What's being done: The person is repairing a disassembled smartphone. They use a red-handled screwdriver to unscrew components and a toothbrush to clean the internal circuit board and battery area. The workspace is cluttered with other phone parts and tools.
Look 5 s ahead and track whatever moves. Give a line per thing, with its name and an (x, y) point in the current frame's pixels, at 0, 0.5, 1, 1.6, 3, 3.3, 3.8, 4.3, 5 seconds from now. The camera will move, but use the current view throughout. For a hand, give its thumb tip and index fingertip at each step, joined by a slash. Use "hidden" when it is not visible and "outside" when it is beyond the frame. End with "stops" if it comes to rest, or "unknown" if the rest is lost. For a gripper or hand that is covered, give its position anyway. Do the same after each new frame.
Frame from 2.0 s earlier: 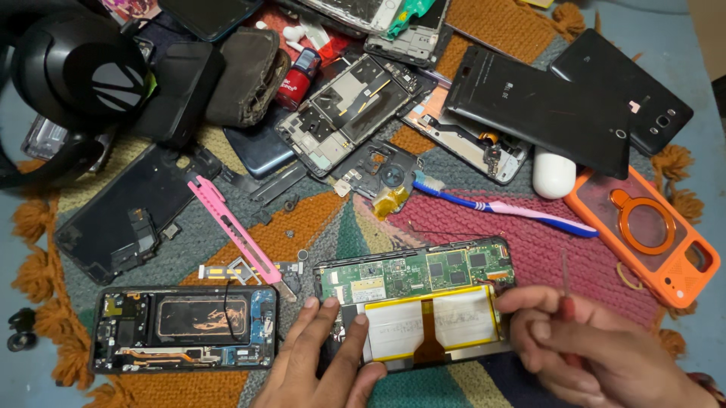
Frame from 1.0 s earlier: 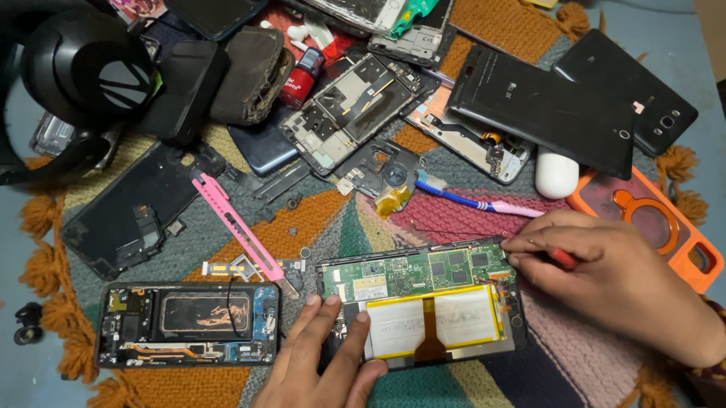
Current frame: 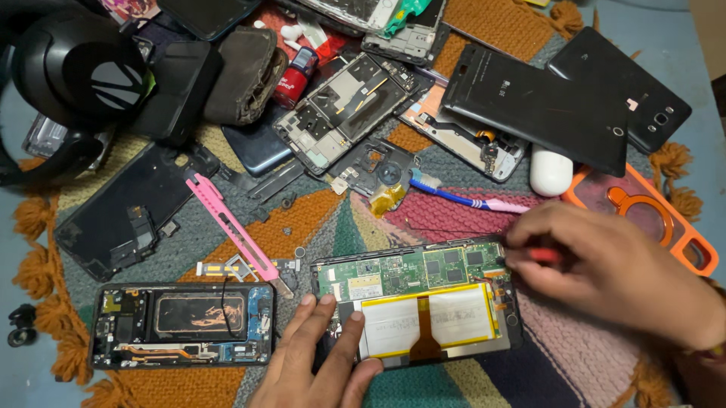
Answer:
red-handled screwdriver: (547, 256) (562, 275) (549, 289) (532, 295) (538, 257) (537, 252) (540, 250) (570, 251) (573, 251)
right hand: (520, 274)/(516, 241) (560, 292)/(552, 254) (566, 312)/(550, 278) (528, 318)/(519, 282) (516, 286)/(498, 234) (511, 282)/(507, 235) (516, 278)/(508, 244) (575, 286)/(541, 221) (596, 275)/(598, 262)

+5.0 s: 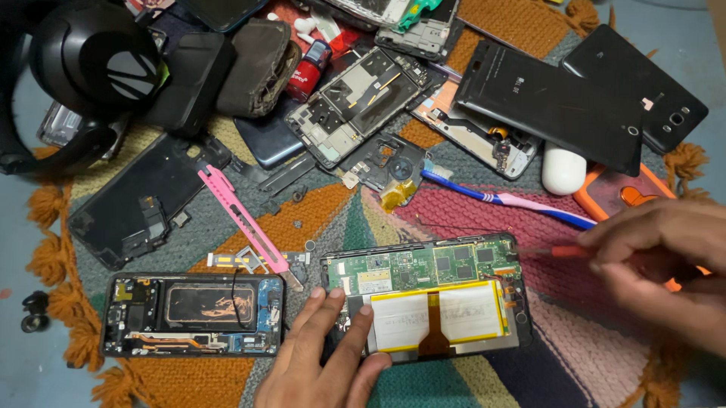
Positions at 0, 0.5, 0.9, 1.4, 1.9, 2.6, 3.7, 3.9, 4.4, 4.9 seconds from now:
red-handled screwdriver: (584, 252) (556, 273) (505, 301) (506, 264) (499, 255) (458, 295) (428, 292) (429, 292) (444, 301) (408, 311)
left hand: (385, 367)/(366, 316) (396, 380)/(366, 320) (394, 378)/(369, 322) (389, 376)/(347, 331) (382, 373)/(324, 307) (383, 375)/(348, 328) (389, 382)/(335, 308) (391, 382)/(325, 300) (380, 379)/(287, 289) (381, 376)/(359, 362)
right hand: (607, 277)/(610, 264) (580, 285)/(566, 255) (511, 319)/(493, 293) (513, 292)/(512, 263) (513, 267)/(500, 236) (461, 309)/(464, 285) (461, 311)/(439, 294) (468, 310)/(434, 288) (463, 321)/(452, 294) (432, 327)/(418, 278)

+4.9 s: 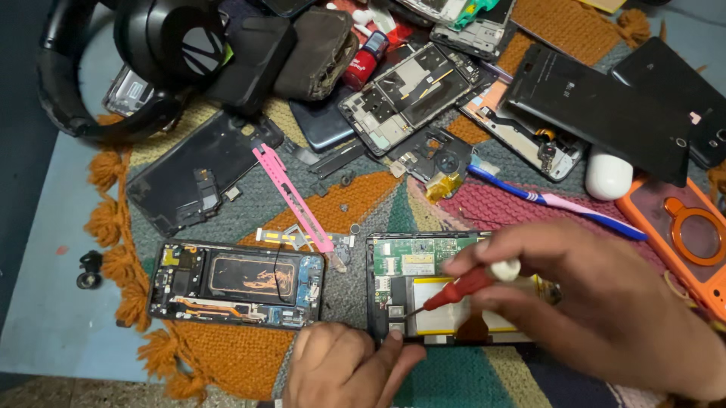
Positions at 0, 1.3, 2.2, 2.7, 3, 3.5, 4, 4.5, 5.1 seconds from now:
red-handled screwdriver: (463, 288) hidden hidden hidden hidden hidden (456, 308) (517, 263) (519, 240)
opened phone with green circuit board and yellow-edged battery: (466, 290) (462, 277) (463, 274) (464, 274) (462, 274) (461, 275) (467, 289) stops
left hand: (418, 355)/(398, 339) (391, 373)/(389, 355) (392, 369)/(392, 347) (391, 365)/(395, 346) (404, 364)/(393, 352) (413, 361)/(390, 353) (398, 332)/(382, 315) (382, 328)/(379, 313) (403, 340)/(383, 294)
right hand: (486, 305)/(476, 257) (420, 377)/(415, 344) (412, 376)/(401, 353) (417, 364)/(372, 334) (447, 360)/(406, 342) (463, 355)/(413, 349) (486, 338)/(461, 313) (536, 282)/(532, 266) (531, 259)/(523, 239)

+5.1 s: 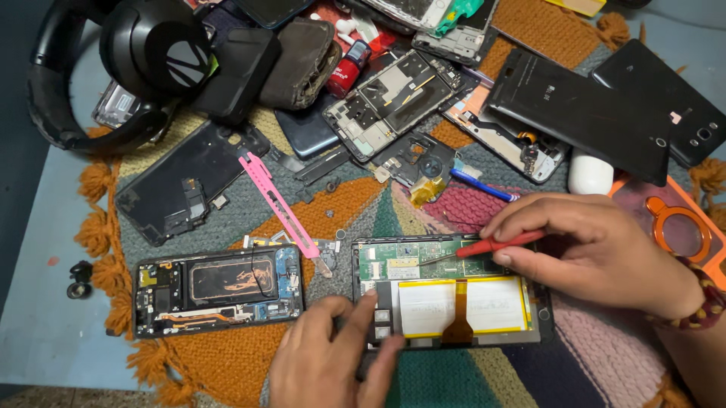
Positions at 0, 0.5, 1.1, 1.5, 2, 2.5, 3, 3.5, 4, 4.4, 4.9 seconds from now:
red-handled screwdriver: (499, 243) (455, 292) (458, 293) (459, 295) (455, 300) (455, 294) (450, 298) (445, 307) (458, 279) (472, 272) (502, 236)
small black plastic module with silver squares: (382, 316) (382, 316) (382, 316) (382, 316) (382, 316) (373, 317) (373, 316) (369, 317) (359, 315) stops
left hand: (389, 345)/(367, 300) (394, 351)/(367, 295) (399, 353)/(367, 292) (409, 364)/(368, 292) (403, 359)/(365, 292) (394, 345)/(353, 279) (389, 337)/(351, 277) (387, 335)/(345, 274) (360, 332)/(344, 276) (354, 324)/(350, 303) (349, 324)/(342, 314)
right hand: (512, 261)/(503, 241) (480, 313)/(469, 289) (473, 313)/(473, 297) (474, 322)/(475, 305) (474, 327)/(461, 306) (471, 316)/(470, 297) (472, 325)/(457, 311) (463, 337)/(449, 311) (479, 307)/(475, 289) (486, 290)/(490, 273) (510, 272)/(485, 252)

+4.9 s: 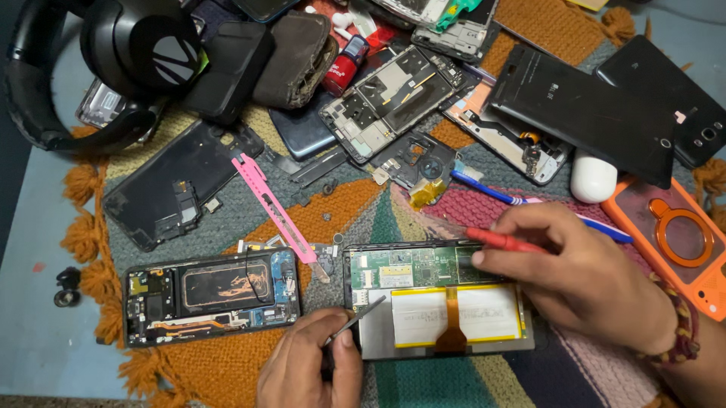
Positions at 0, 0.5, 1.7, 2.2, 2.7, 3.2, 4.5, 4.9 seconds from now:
red-handled screwdriver: (501, 241) (516, 206) (665, 284) (628, 328) (565, 325) (549, 315) (651, 261) (644, 262)
right hand: (510, 279)/(484, 258) (527, 250)/(503, 223) (632, 302)/(647, 287) (605, 333)/(602, 321) (571, 360)/(574, 342) (571, 355)/(547, 326) (657, 270)/(676, 247) (632, 270)/(666, 258)

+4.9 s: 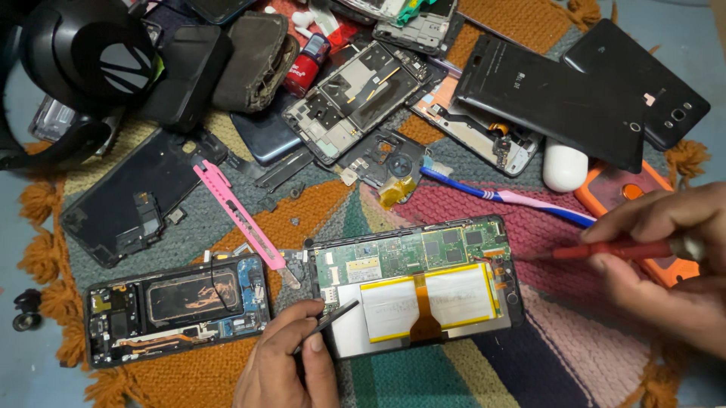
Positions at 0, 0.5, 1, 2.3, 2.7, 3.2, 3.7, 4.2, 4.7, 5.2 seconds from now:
red-handled screwdriver: (618, 250) (598, 255) (579, 263) (532, 263) (543, 265) (526, 266) (529, 261) stops
left hand: (312, 329)/(304, 325) (313, 327)/(305, 323) (309, 325)/(302, 321) (310, 327)/(303, 320) (310, 326)/(305, 321) (310, 322)/(305, 314) (323, 322)/(308, 312) (334, 326)/(315, 319) (336, 325)/(322, 337) (337, 324)/(321, 335)
right hand: (607, 259)/(638, 246) (593, 266)/(634, 235) (579, 292)/(579, 263) (559, 304)/(535, 273) (564, 297)/(562, 272) (559, 293)/(558, 275) (565, 292)/(558, 264) (565, 289)/(557, 261) (572, 288)/(551, 256) (568, 297)/(546, 246)

